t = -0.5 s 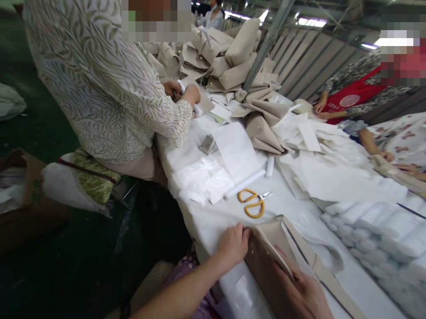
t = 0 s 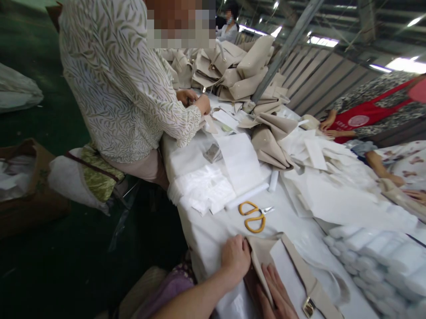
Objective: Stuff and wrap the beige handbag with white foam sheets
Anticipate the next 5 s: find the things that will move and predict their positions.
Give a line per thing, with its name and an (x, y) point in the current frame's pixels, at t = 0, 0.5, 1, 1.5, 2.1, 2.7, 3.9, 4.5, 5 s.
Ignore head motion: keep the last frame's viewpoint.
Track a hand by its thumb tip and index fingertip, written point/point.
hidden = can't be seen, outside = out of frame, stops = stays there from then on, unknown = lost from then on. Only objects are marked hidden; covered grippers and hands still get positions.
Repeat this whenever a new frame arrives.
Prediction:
beige handbag with white foam sheet: (297, 292) (295, 286) (294, 291) (298, 293) (299, 296) (296, 298) hidden (279, 259) (301, 307)
left hand: (242, 240)/(244, 246) (243, 239)/(244, 246) (243, 237)/(243, 244) (245, 237)/(247, 247) (246, 233)/(247, 250) (233, 226)/(242, 243) (246, 236)/(248, 241) stops

